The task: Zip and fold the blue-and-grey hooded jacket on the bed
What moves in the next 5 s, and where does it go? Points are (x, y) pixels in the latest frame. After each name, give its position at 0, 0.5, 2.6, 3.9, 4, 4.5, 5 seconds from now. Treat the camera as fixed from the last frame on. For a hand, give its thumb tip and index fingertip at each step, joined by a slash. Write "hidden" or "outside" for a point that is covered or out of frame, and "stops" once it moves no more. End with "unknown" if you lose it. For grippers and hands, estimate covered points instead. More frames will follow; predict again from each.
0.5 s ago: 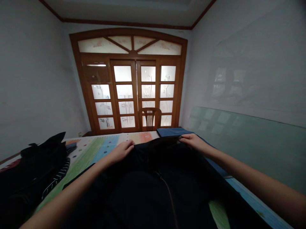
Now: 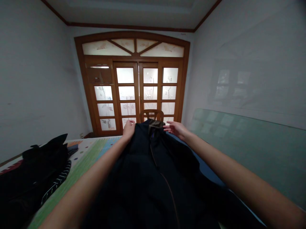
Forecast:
dark navy zip-up jacket: (158, 181) (153, 190) (142, 192) (144, 191) (144, 190) (144, 187) (144, 186)
left hand: (134, 122)/(134, 122) (138, 181)/(138, 172) outside/(159, 220) (151, 221)/(154, 201) (152, 220)/(155, 201) (152, 223)/(155, 201) (150, 214)/(153, 197)
right hand: (168, 127)/(165, 124) (148, 165)/(145, 164) (150, 191)/(145, 184) (150, 185)/(148, 187) (150, 180)/(149, 181) (151, 153)/(152, 153) (163, 163)/(159, 156)

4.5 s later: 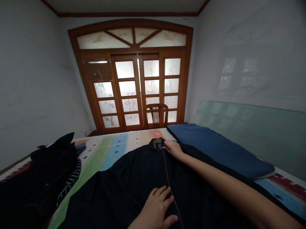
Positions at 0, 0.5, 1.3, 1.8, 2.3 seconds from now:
dark navy zip-up jacket: (162, 183) (161, 182) (168, 187) (169, 182) (174, 185)
left hand: (178, 222)/(176, 197) (174, 212)/(174, 194) (118, 165)/(118, 161) unknown
right hand: (164, 148)/(164, 148) (178, 157)/(171, 150) (244, 178)/(235, 171) (292, 149)/(278, 146) (241, 118)/(236, 119)

